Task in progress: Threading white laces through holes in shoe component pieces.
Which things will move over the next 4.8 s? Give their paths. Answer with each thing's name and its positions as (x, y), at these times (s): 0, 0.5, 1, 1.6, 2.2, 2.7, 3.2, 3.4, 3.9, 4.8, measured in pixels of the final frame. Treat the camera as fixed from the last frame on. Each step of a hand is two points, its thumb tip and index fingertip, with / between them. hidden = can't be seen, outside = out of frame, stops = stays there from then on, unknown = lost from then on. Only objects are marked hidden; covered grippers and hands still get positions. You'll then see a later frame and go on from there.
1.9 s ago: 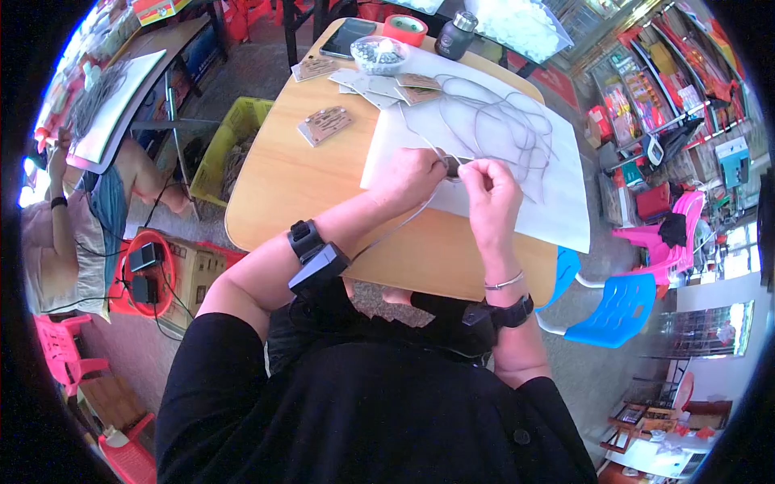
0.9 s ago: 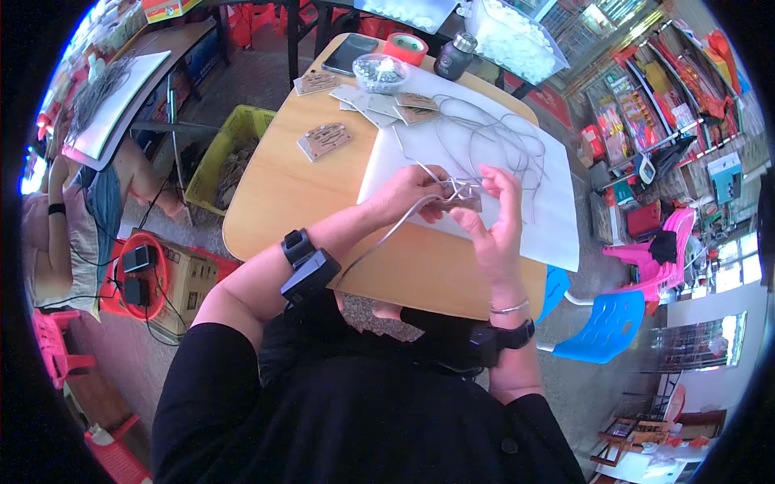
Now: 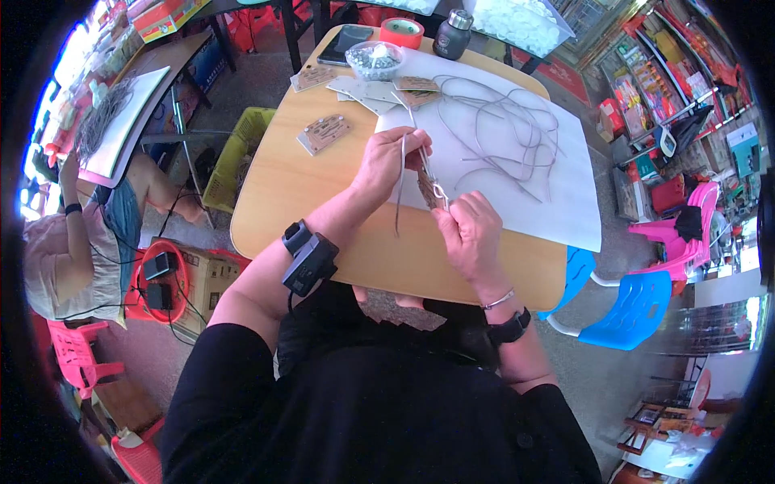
small stack of brown printed cards with holes: (430, 190) (420, 193) (465, 207) (439, 162) (431, 166) (437, 170) (414, 189) (413, 186) (405, 171) (447, 158)
white lace: (424, 161) (429, 163) (486, 165) (474, 139) (461, 148) (466, 154) (468, 176) (472, 172) (471, 147) (457, 131)
left hand: (421, 131)/(428, 146) (443, 143)/(443, 159) (440, 111)/(437, 117) (448, 138)/(453, 129) (442, 148)/(446, 140) (451, 157)/(454, 149) (433, 187)/(439, 176) (435, 184)/(438, 171) (420, 157)/(424, 145) (432, 134)/(443, 145)
right hand: (440, 211)/(455, 221) (438, 238)/(443, 229) (473, 191)/(469, 192) (473, 142)/(468, 148) (478, 139)/(466, 150) (475, 143)/(470, 148) (513, 136)/(495, 133) (515, 134)/(492, 126) (518, 132)/(499, 129) (469, 160)/(467, 148)

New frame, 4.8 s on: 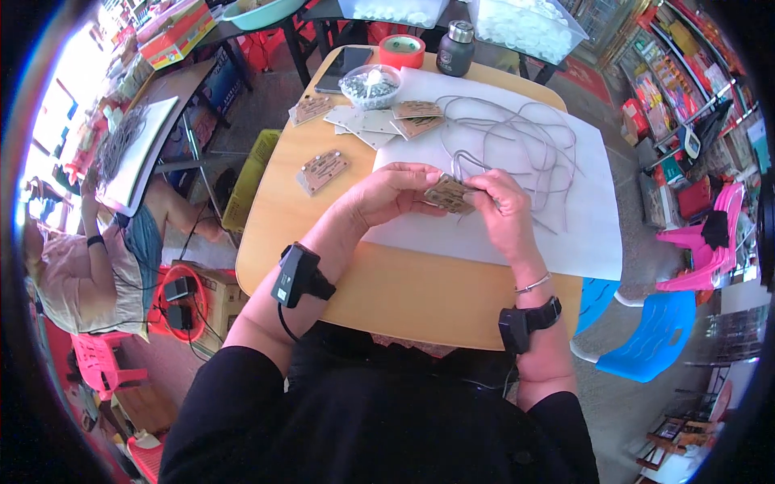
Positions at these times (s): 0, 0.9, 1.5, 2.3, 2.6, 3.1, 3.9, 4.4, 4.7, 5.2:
small stack of brown printed cards with holes: (449, 195) (459, 197) (468, 210) (462, 195) (457, 178) (456, 172) (452, 171) (462, 185) (466, 191) (474, 202)
white lace: (459, 165) (451, 177) (472, 196) (512, 174) (509, 193) (459, 186) (453, 187) (458, 178) (456, 174) (431, 232)
left hand: (432, 170)/(445, 179) (438, 189)/(450, 196) (445, 199)/(455, 206) (437, 178)/(453, 188) (427, 165)/(446, 172) (427, 162)/(444, 165) (430, 163)/(443, 168) (450, 194)/(454, 190) (458, 203)/(461, 196) (453, 182)/(460, 193)
right hand: (473, 196)/(470, 183) (461, 207)/(464, 192) (487, 180)/(479, 187) (600, 166)/(587, 160) (595, 171)/(584, 160) (464, 197)/(464, 203) (458, 202)/(461, 201) (460, 194)/(467, 183) (467, 200)/(464, 187) (392, 324)/(385, 322)

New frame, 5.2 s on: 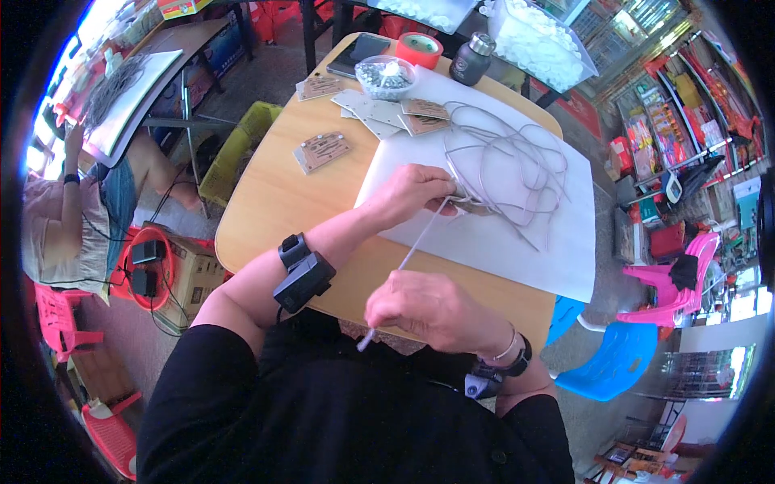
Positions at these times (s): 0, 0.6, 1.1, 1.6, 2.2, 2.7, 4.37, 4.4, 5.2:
small stack of brown printed cards with holes: (466, 204) (469, 227) (470, 224) (472, 220) (469, 225) (468, 224) (461, 227) stops
white lace: (427, 226) (475, 209) (477, 212) (459, 210) (456, 215) stops
left hand: (450, 182)/(453, 194) (455, 201)/(457, 209) (455, 198)/(455, 204) (449, 193)/(452, 200) stops
right hand: (387, 312)/(379, 309) (554, 180)/(545, 176) (584, 192)/(577, 182) (476, 205)/(467, 201) (468, 201)/(457, 200) stops

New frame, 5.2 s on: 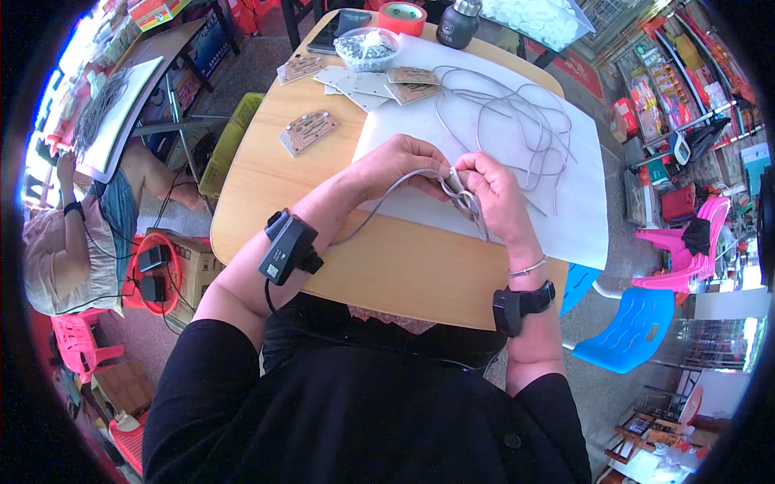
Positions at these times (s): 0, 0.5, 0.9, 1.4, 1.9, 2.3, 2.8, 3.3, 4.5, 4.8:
small stack of brown printed cards with holes: (464, 198) (464, 197) (464, 200) (459, 197) (468, 181) (513, 222) (480, 286) (461, 309) (458, 310) (500, 281)
white lace: (451, 189) (450, 187) (450, 189) (438, 173) (430, 180) (469, 189) (455, 255) (445, 289) (430, 286) (464, 242)
left hand: (446, 166)/(449, 175) (445, 166)/(447, 173) (446, 167)/(449, 174) (443, 164)/(448, 171) (451, 159)/(455, 162) (484, 181)/(496, 185) (445, 246)/(441, 249) (434, 293)/(433, 285) (423, 284)/(419, 278) (452, 297)/(451, 278)
right hand: (465, 173)/(460, 171) (466, 171)/(461, 170) (461, 170)/(456, 176) (461, 172)/(454, 164) (344, 297)/(326, 282) (517, 240)/(532, 228) (494, 308)/(504, 310) (471, 321)/(488, 309) (477, 318)/(484, 319) (510, 293)/(514, 300)

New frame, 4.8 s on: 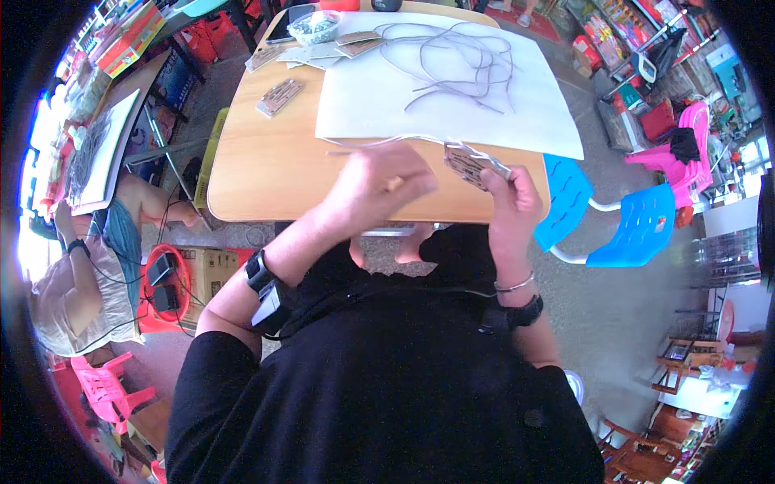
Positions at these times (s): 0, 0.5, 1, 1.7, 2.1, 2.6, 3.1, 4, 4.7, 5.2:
small stack of brown printed cards with holes: (473, 167) (424, 180) (408, 188) (414, 169) (414, 171) (409, 172) (415, 189) (424, 207) (352, 216) (380, 196)
white lace: (429, 139) (392, 128) (399, 133) (396, 121) (396, 127) (394, 117) (404, 128) (430, 127) (406, 189) (411, 162)
left hand: (427, 177)/(423, 165) (405, 141)/(425, 142) (417, 153)/(428, 161) (409, 131)/(424, 136) (411, 136)/(429, 140) (404, 128)/(424, 130) (416, 140)/(431, 138) (430, 190)/(437, 180) (396, 193)/(398, 192) (406, 163)/(409, 159)
right hand: (486, 175)/(494, 184) (443, 183)/(437, 181) (423, 185)/(419, 190) (431, 160)/(435, 154) (432, 161)/(436, 158) (438, 150)/(436, 158) (425, 152)/(430, 155) (440, 138)/(439, 142) (414, 193)/(414, 173) (423, 180)/(418, 172)

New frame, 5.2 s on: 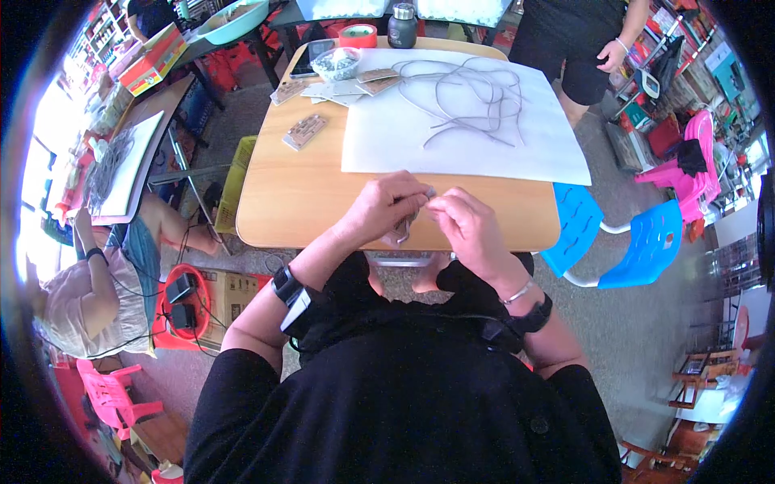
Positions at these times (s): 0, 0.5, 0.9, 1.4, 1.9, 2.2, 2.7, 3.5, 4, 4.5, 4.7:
small stack of brown printed cards with holes: (401, 227) (414, 229) (404, 221) (413, 228) (425, 221) (427, 222) (434, 220) (431, 218) (412, 220) (424, 226) (433, 229)
white lace: (429, 196) (435, 188) (437, 192) (434, 189) (437, 183) (438, 183) (444, 183) (457, 178) (455, 194) (450, 184) (465, 190)
left hand: (424, 197)/(427, 193) (437, 195)/(433, 187) (435, 195)/(439, 195) (432, 188)/(439, 188) (435, 183)/(437, 183) (436, 186)/(441, 186) (435, 182)/(447, 184) (449, 183)/(453, 175) (442, 178)/(443, 189) (444, 177)/(448, 196) (459, 186)/(463, 206)
right hand: (440, 213)/(436, 206) (447, 189)/(449, 187) (453, 186)/(455, 183) (451, 188)/(449, 185) (448, 193)/(449, 188) (451, 193)/(455, 186) (450, 193)/(455, 183) (472, 175)/(463, 179) (475, 180)/(474, 190) (481, 159)/(478, 171) (493, 135)/(486, 152)

